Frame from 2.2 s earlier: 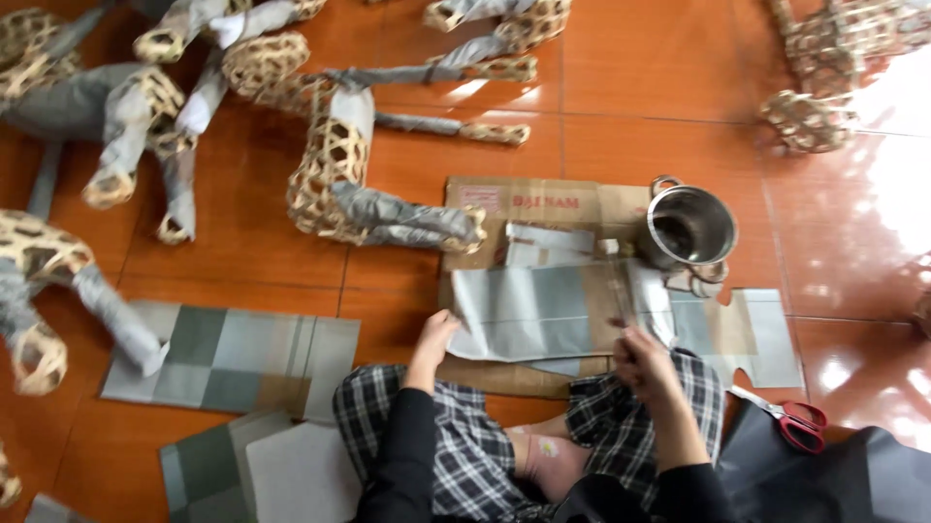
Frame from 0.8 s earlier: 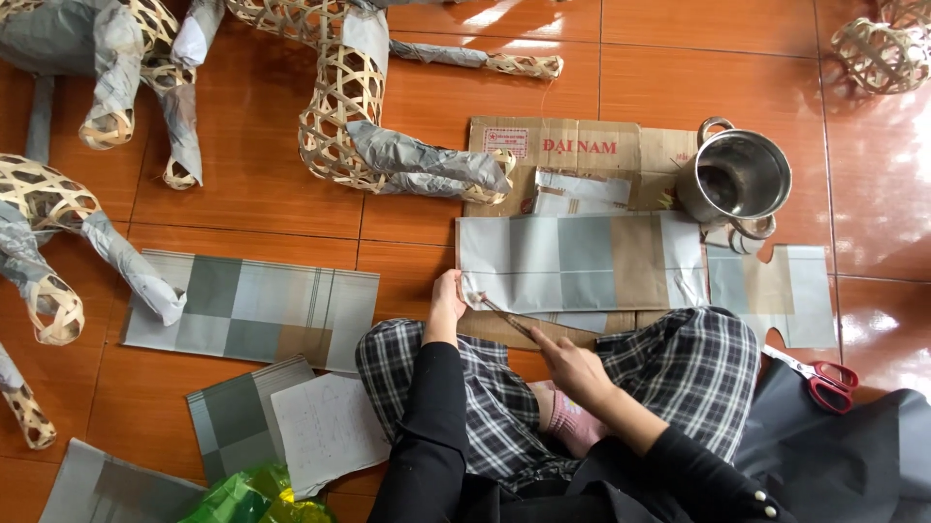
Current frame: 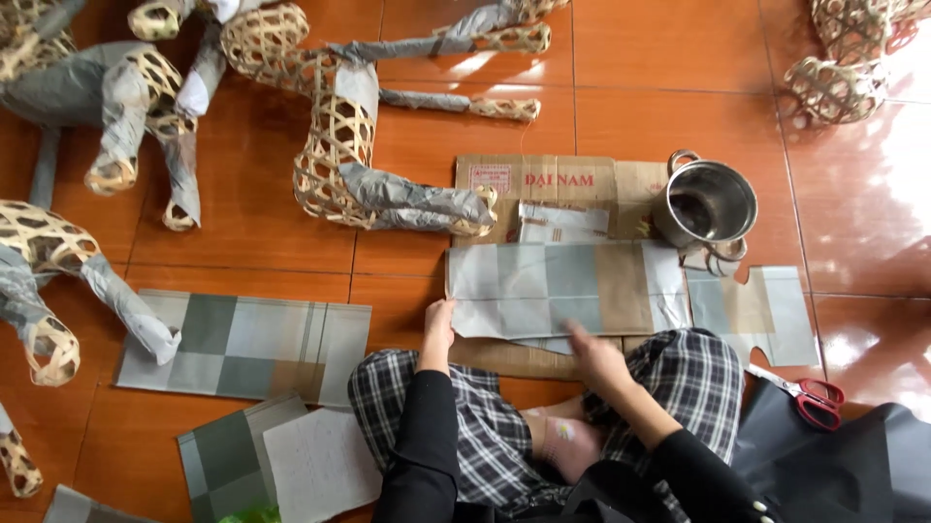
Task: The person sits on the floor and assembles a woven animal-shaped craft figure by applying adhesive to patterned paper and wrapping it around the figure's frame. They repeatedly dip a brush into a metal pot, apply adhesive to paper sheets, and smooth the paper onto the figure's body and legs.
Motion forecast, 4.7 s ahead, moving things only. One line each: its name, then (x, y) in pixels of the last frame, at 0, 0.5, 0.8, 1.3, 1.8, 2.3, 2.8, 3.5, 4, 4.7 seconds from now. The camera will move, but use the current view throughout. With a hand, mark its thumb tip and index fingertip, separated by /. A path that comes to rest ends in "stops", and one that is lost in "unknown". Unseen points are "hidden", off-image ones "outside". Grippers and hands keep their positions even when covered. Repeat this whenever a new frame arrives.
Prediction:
checkered paper strip: (564, 289) (507, 287) (487, 287) (494, 280) (496, 276) (501, 277) (508, 275) (507, 278) (500, 281) (512, 280)
long-handled glue brush: (560, 314) (719, 226) (702, 211) (545, 336) (601, 293) (579, 334) (540, 281) (580, 289) (613, 260) (696, 236)
left hand: (459, 303)/(459, 300) (393, 297)/(396, 297) (375, 309)/(372, 309) (399, 299)/(379, 289) (401, 294)/(380, 287) (404, 292)/(385, 287) (407, 291)/(389, 288) (406, 293)/(390, 288) (407, 292)/(392, 287) (415, 291)/(395, 286)
right hand: (585, 343)/(576, 321) (730, 256)/(732, 252) (700, 238)/(700, 241) (567, 361)/(561, 356) (594, 317)/(586, 315) (610, 375)/(605, 362) (571, 330)/(562, 294) (591, 347)/(596, 312) (614, 311)/(625, 282) (670, 285)/(660, 289)

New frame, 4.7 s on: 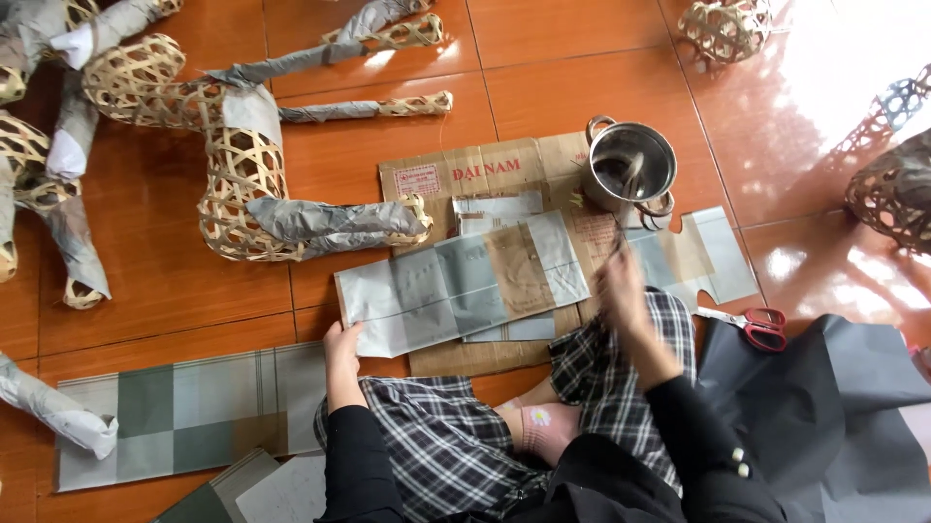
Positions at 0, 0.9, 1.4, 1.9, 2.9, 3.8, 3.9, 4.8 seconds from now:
checkered paper strip: (461, 285) (462, 275) (443, 273) (444, 272) (448, 268) stops
long-handled glue brush: (626, 208) (582, 245) (413, 314) (434, 298) (542, 289) (475, 319) (512, 295) (646, 184)
left hand: (362, 320)/(342, 319) (361, 318)/(343, 317) (358, 325)/(337, 323) (352, 328)/(335, 327) (341, 330)/(334, 322) (338, 333)/(332, 324) (337, 333)/(332, 324) (320, 319)/(312, 314)
right hand: (610, 261)/(602, 266) (608, 285)/(603, 279) (457, 337)/(434, 311) (482, 325)/(458, 302) (553, 325)/(550, 308) (519, 340)/(507, 317) (536, 329)/(528, 310) (658, 193)/(674, 176)

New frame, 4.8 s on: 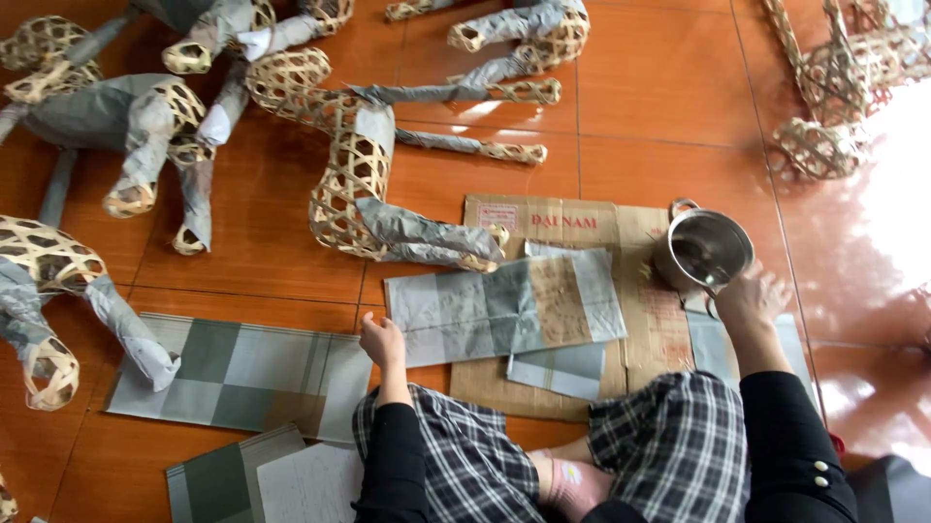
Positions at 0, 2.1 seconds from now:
checkered paper strip: (506, 307) (485, 310)
woven bamboo animal figure: (355, 170) (564, 224)
left hand: (379, 320)/(372, 314) (512, 357)/(505, 346)

